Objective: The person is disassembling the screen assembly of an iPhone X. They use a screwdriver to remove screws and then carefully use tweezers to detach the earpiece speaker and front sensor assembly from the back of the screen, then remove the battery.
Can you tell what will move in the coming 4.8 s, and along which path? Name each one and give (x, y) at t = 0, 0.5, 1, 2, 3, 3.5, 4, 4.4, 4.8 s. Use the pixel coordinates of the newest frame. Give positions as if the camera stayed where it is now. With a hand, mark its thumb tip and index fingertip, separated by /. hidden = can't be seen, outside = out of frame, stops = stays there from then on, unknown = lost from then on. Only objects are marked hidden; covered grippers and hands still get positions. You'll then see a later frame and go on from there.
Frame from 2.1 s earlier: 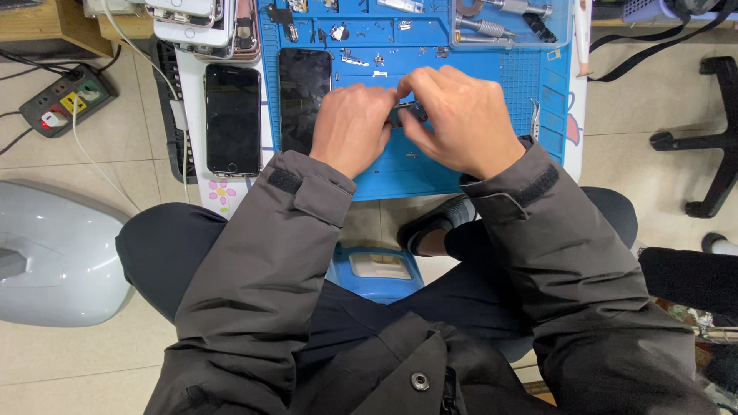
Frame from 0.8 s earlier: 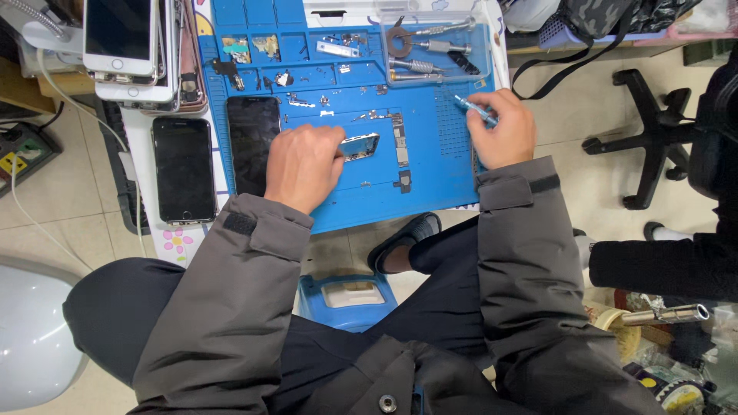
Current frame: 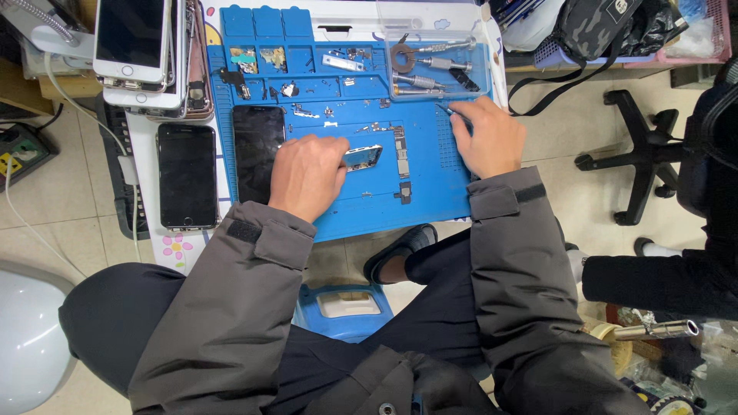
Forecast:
gold phone back housing: (353, 159) (354, 159) (353, 158) (356, 159) (356, 155) (328, 164) (268, 128) (330, 143) (341, 139)
blue precision screwdriver: (452, 114) hidden hidden (438, 77) stops
left hand: (336, 165)/(345, 158) (336, 166)/(344, 161) (334, 165)/(343, 161) (341, 161)/(335, 166) (350, 168)/(343, 168) (324, 172)/(317, 165) (267, 130)/(240, 93) (320, 133)/(305, 100) (323, 132)/(317, 102)
right hand: (454, 115)/(451, 109) (453, 121)/(440, 105) (453, 119)/(441, 103) (438, 79)/(435, 69) (373, 170)/(370, 168) (361, 159)/(362, 160) (328, 107)/(328, 107) (353, 112)/(344, 129) (373, 99)/(349, 110)

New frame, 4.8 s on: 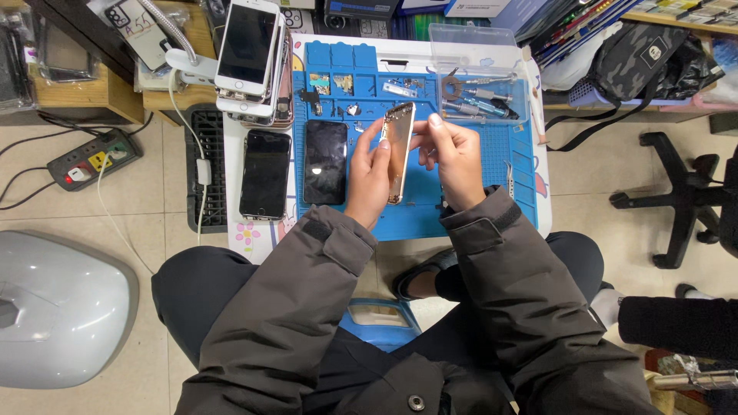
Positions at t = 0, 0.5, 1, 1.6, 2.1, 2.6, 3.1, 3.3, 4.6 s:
gold phone back housing: (397, 151) (401, 158) (400, 161) (330, 129) (332, 125) (384, 141) (426, 174) (444, 171) (541, 170)
left hand: (382, 144)/(379, 119) (388, 148)/(386, 124) (383, 147)/(384, 129) (314, 122)/(306, 103) (309, 124)/(295, 107) (372, 143)/(354, 121) (431, 194)/(422, 130) (433, 195)/(413, 131) (349, 175)/(329, 142)
right hand: (432, 117)/(409, 125) (417, 130)/(418, 128) (417, 137)/(418, 136) (398, 124)/(400, 124) (369, 125)/(372, 128) (413, 137)/(400, 130) (447, 159)/(438, 159) (458, 152)/(454, 155) (564, 173)/(563, 177)

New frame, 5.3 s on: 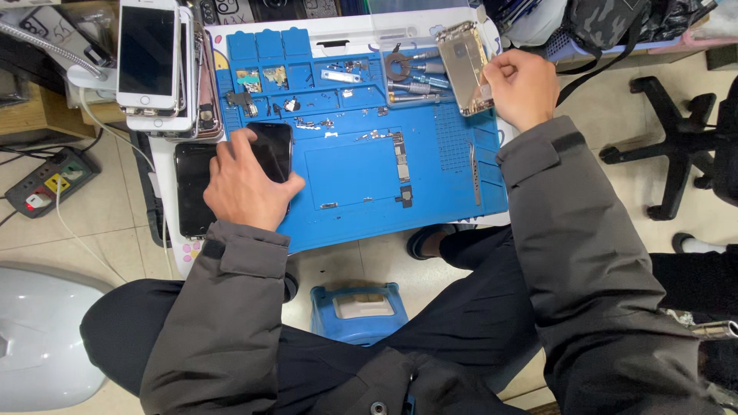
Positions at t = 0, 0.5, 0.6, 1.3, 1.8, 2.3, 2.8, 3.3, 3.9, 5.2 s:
black iPhone X body: (266, 161) (339, 160) (352, 162) (365, 175) (361, 174) (353, 175) (348, 176) (348, 177) (355, 176) (356, 139)
left hand: (293, 176)/(251, 142) (344, 187)/(336, 143) (344, 187)/(351, 148) (345, 196)/(357, 167) (343, 195)/(354, 168) (334, 195)/(346, 168) (332, 189)/(343, 170) (329, 199)/(341, 164) (329, 199)/(344, 154) (382, 180)/(332, 124)
right hand: (486, 67)/(486, 69) (466, 95)/(468, 100) (440, 130)/(440, 132) (381, 190)/(387, 177) (379, 190)/(381, 169) (378, 190)/(381, 167) (379, 185)/(374, 162) (378, 194)/(372, 162) (381, 191)/(373, 155) (374, 154)/(369, 132)

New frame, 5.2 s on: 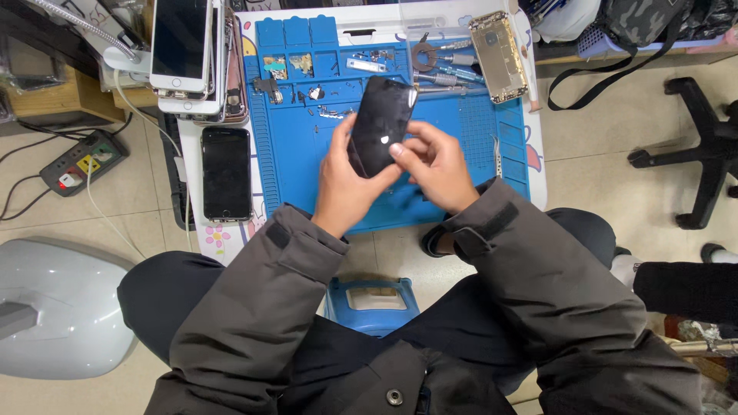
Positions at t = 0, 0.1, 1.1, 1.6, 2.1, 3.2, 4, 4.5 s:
black iPhone X body: (381, 127) (381, 133) (364, 158) (365, 160) (366, 162) (358, 161) (360, 162) (358, 167)
curved metal tweezers: (497, 159) (497, 159) (497, 159) (497, 159) (497, 159) (497, 159) (497, 159) (495, 174)
left hand: (405, 169)/(356, 111) (414, 176)/(358, 116) (360, 180)/(346, 130) (351, 183)/(346, 138) (350, 188)/(345, 140) (339, 182)/(339, 159) (343, 176)/(343, 149) (336, 154)/(341, 144)
right hand: (397, 143)/(393, 120) (389, 140)/(381, 122) (386, 173)/(372, 128) (384, 189)/(377, 138) (385, 185)/(377, 136) (382, 179)/(375, 150) (385, 176)/(379, 153) (488, 155)/(500, 154)

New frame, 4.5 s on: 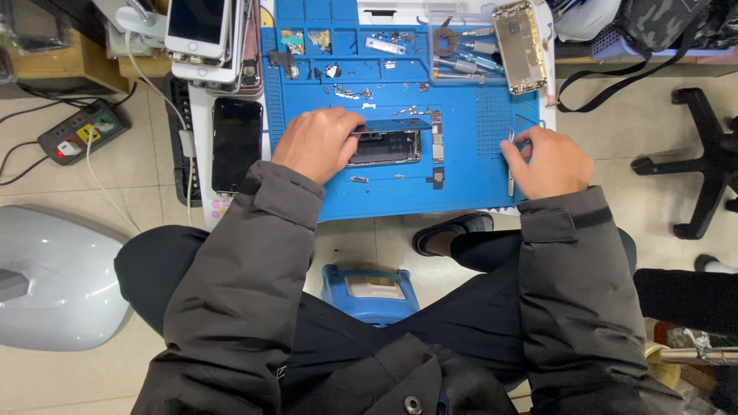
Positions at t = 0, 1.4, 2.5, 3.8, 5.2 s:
curved metal tweezers: (511, 165) (391, 140) stops
left hand: (354, 131)/(358, 122) (356, 132)/(357, 111) (353, 118)/(355, 114) (357, 121)/(356, 115) (343, 120)/(355, 122)
right hand: (506, 144)/(518, 145) (390, 137)/(389, 135) (387, 136)/(386, 134) (395, 136)/(392, 135) (394, 131)/(392, 137)

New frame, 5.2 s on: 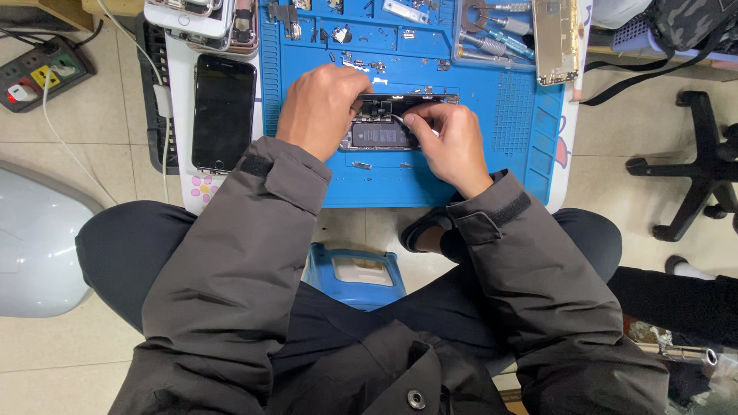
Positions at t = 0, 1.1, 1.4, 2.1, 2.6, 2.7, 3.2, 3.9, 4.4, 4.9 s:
black iPhone X screen assembly: (398, 100) (398, 102) (400, 102) (399, 99) (394, 97) (393, 97) (402, 85) (472, 151) (496, 222) (560, 150)
curved metal tweezers: (406, 122) (404, 127) (403, 125) (398, 125) (396, 124) (396, 124) (451, 115) (536, 185) (517, 246) (565, 172)
left hand: (351, 95)/(364, 100) (368, 114)/(369, 89) (368, 114)/(368, 92) (367, 114)/(367, 90) (367, 114)/(368, 87) (367, 113)/(366, 89) (370, 95)/(369, 79) (441, 160)/(451, 124) (463, 218)/(471, 187) (356, 137)/(347, 100)
right hand: (408, 115)/(405, 121) (408, 127)/(406, 125) (405, 123)/(403, 122) (403, 123)/(400, 122) (400, 121)/(402, 124) (400, 123)/(402, 124) (434, 114)/(443, 104) (512, 173)/(525, 164) (483, 244)/(515, 206) (529, 164)/(580, 160)

